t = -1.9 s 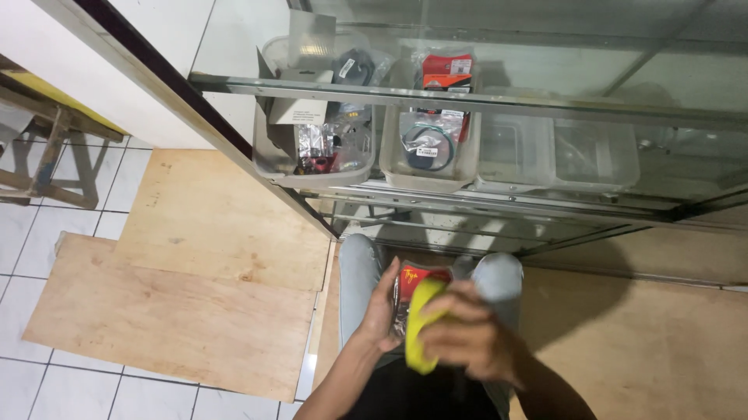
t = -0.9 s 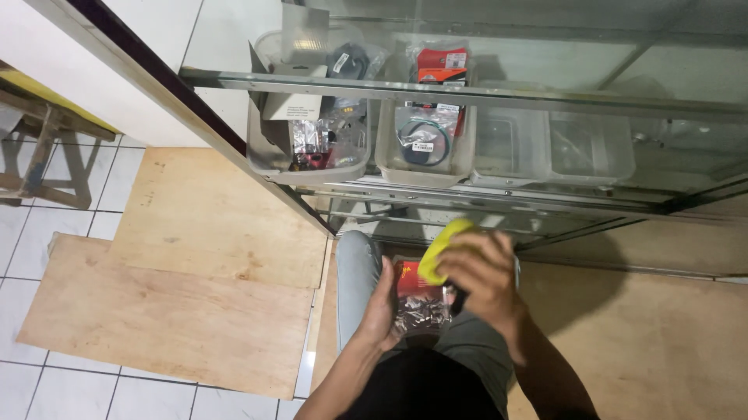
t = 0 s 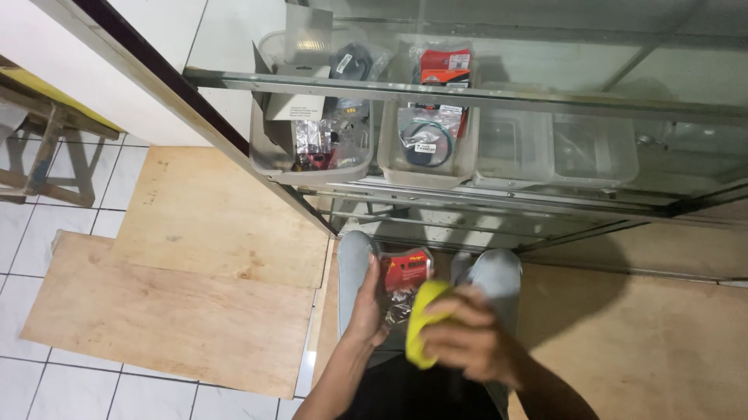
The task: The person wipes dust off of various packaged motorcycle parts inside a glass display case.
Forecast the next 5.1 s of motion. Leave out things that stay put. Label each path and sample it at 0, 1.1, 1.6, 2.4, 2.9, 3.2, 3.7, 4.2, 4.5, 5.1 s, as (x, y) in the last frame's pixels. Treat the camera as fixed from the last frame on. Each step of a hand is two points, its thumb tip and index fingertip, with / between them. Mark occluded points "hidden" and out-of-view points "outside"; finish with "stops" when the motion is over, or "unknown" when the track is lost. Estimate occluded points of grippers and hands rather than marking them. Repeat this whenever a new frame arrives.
red and clear blister pack of bolts: (407, 286) (415, 300) (402, 296) (425, 306) (420, 307) (416, 294) (401, 275) (390, 275) (396, 274) (394, 280)
yellow and black cleaning mitt: (427, 322) (458, 254) (427, 288) (447, 244) (423, 264) (451, 245) (412, 357) (439, 280) (406, 324) (429, 315)
left hand: (369, 256)/(419, 260) (375, 259)/(432, 270) (378, 259)/(426, 268) (393, 263)/(439, 275) (393, 259)/(431, 266) (377, 252)/(431, 266) (355, 249)/(404, 242) (343, 258)/(392, 239) (345, 257)/(396, 240) (342, 252)/(397, 245)
right hand: (435, 346)/(432, 340) (450, 271)/(452, 268) (422, 309)/(423, 310) (433, 260)/(442, 259) (418, 288)/(419, 287) (436, 263)/(445, 259) (430, 412)/(422, 382) (435, 299)/(439, 289) (420, 353)/(419, 330) (429, 350)/(425, 339)

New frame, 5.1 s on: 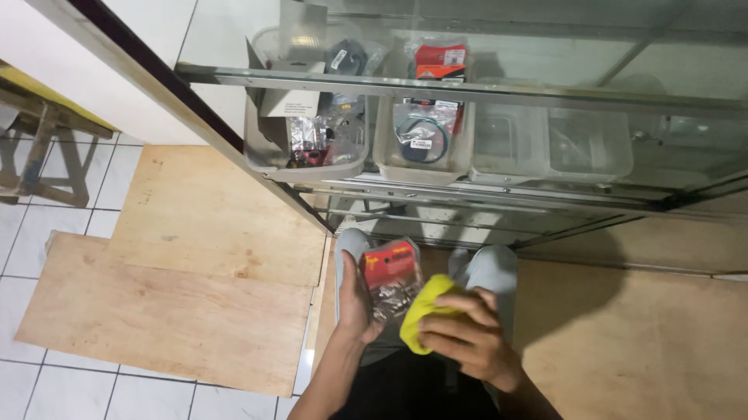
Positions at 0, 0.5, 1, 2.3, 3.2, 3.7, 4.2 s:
red and clear blister pack of bolts: (393, 279) (403, 287) (409, 290) (405, 303) (399, 270) (401, 267) (390, 268)
yellow and black cleaning mitt: (428, 314) (460, 283) (464, 258) (411, 274) (440, 325) (421, 311) (430, 315)
left hand: (341, 251)/(396, 243) (358, 254)/(416, 256) (363, 255)/(424, 259) (376, 271)/(412, 278) (353, 242)/(402, 230) (419, 275)/(378, 220) (356, 249)/(389, 218)
right hand: (428, 349)/(424, 337) (459, 308)/(457, 298) (475, 268)/(477, 258) (407, 286)/(412, 270) (452, 334)/(435, 288) (432, 320)/(414, 279) (440, 353)/(422, 349)

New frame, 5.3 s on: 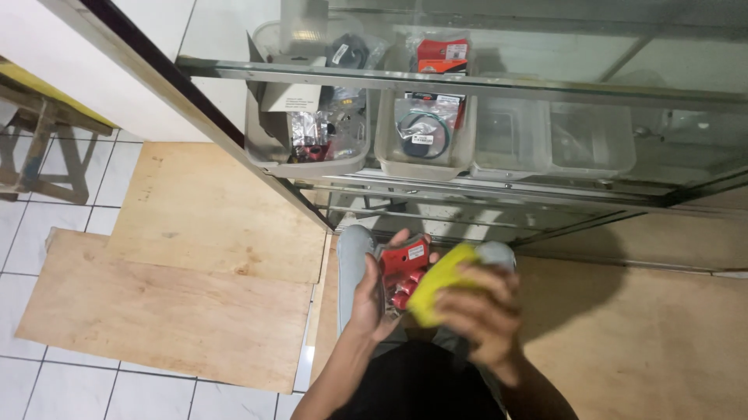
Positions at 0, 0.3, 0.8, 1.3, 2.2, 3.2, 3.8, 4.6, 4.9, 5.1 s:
red and clear blister pack of bolts: (403, 274) (410, 291) (409, 293) (399, 297) (413, 265) (391, 268) (379, 276) (382, 269) stops
yellow and black cleaning mitt: (442, 286) (450, 254) (450, 245) (465, 244) (395, 312) (411, 329) (413, 318) (467, 268) (436, 277) (469, 265)
left hand: (366, 255)/(407, 230) (368, 261)/(415, 242) (366, 269)/(417, 246) (400, 301)/(412, 259) (368, 254)/(423, 236) (339, 253)/(382, 219) (338, 265)/(355, 243) (357, 252)/(370, 220) (359, 251)/(385, 223) (357, 255)/(379, 227)
right hand: (436, 335)/(436, 310) (441, 282)/(442, 264) (442, 265)/(446, 252) (458, 252)/(460, 246) (405, 347)/(395, 337) (427, 375)/(419, 349) (411, 364)/(409, 350) (470, 299)/(470, 279) (439, 303)/(435, 293) (479, 270)/(478, 263)

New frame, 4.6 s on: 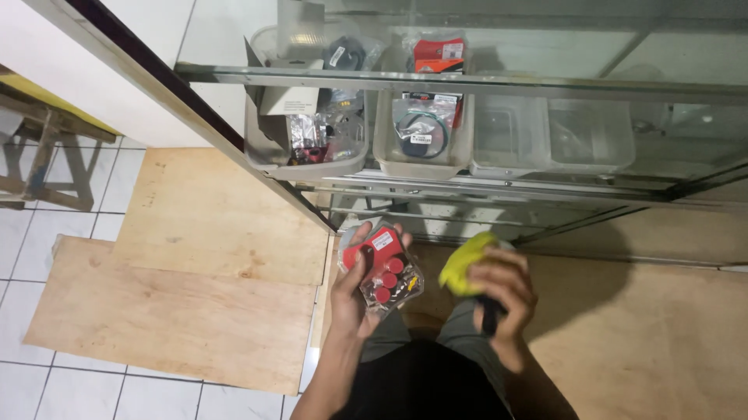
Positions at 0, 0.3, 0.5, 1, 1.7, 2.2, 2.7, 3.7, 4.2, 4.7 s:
red and clear blister pack of bolts: (383, 270) (386, 270) (388, 271) (408, 286) (409, 322) (389, 287) (374, 256) (384, 259) (391, 270) (389, 288)
yellow and black cleaning mitt: (469, 267) (438, 277) (470, 264) (460, 238) (417, 275) (456, 274) (462, 277) (444, 330) (436, 243) (419, 285)
left hand: (358, 254)/(371, 222) (360, 252)/(386, 224) (359, 256)/(380, 229) (353, 260)/(411, 236) (421, 315)/(427, 295) (389, 282)/(399, 265) (360, 250)/(373, 230) (341, 249)/(368, 219) (342, 247)/(388, 224) (350, 252)/(409, 239)
right hand: (472, 298)/(472, 279) (441, 303)/(437, 293) (480, 269)/(479, 262) (454, 252)/(459, 237) (407, 312)/(411, 279) (460, 282)/(462, 242) (463, 278)/(460, 252) (451, 344)/(451, 307) (444, 261)/(430, 256) (430, 309)/(417, 305)

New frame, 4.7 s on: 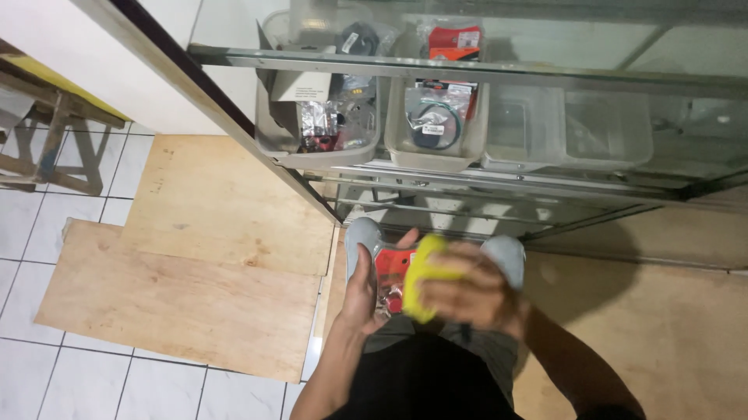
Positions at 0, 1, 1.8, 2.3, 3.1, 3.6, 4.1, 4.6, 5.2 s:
red and clear blister pack of bolts: (395, 280) (397, 278) (414, 280) (409, 275) (398, 268) (405, 264) (406, 269) (407, 270) (414, 274)
yellow and black cleaning mitt: (425, 278) (414, 282) (456, 255) (463, 245) (422, 304) (406, 329) (436, 322) (453, 294) (454, 276)
left hand: (356, 243)/(416, 231) (371, 252)/(434, 254) (380, 249)/(431, 240) (374, 248)/(425, 237) (361, 246)/(414, 229) (363, 243)/(412, 222) (368, 245)/(414, 226) (362, 245)/(417, 228) (372, 244)/(425, 237)
right hand: (437, 302)/(424, 298) (419, 315)/(411, 306) (458, 284)/(457, 271) (470, 264)/(467, 260) (424, 332)/(421, 324) (410, 363)/(407, 354) (448, 373)/(438, 345) (460, 335)/(458, 312) (455, 311)/(458, 294)

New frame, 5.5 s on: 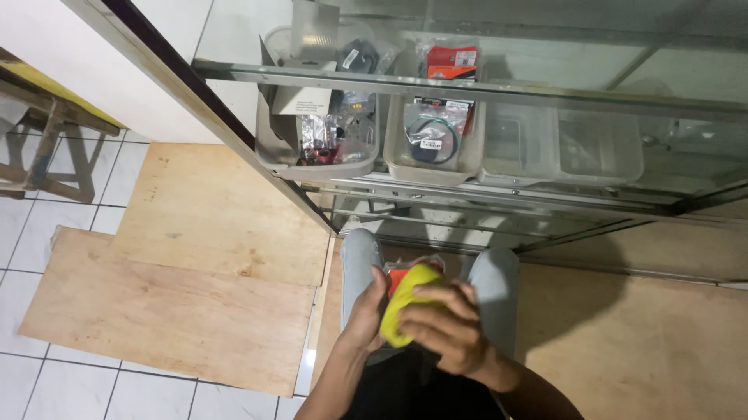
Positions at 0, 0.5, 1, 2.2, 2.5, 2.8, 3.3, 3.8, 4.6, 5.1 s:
red and clear blister pack of bolts: (399, 283) (403, 288) (405, 294) (385, 273) (385, 267) (398, 270) (406, 295) (400, 300) (411, 127) (424, 137)
yellow and black cleaning mitt: (409, 304) (412, 318) (455, 265) (444, 294) (411, 301) (400, 347) (474, 258) (452, 266) (493, 297) (488, 296)
left hand: (371, 266)/(425, 266) (359, 267)/(426, 258) (354, 267)/(417, 255) (335, 255)/(374, 230) (339, 254)/(376, 225) (360, 254)/(391, 237) (359, 267)/(416, 256) (400, 293)/(413, 265) (404, 109)/(401, 115) (413, 133)/(407, 123)
right hand: (407, 342)/(404, 325) (417, 355)/(418, 337) (472, 270)/(469, 262) (447, 346)/(438, 320) (411, 332)/(409, 319) (413, 385)/(405, 369) (486, 260)/(482, 253) (458, 283)/(454, 270) (494, 298)/(500, 284) (494, 298)/(498, 283)

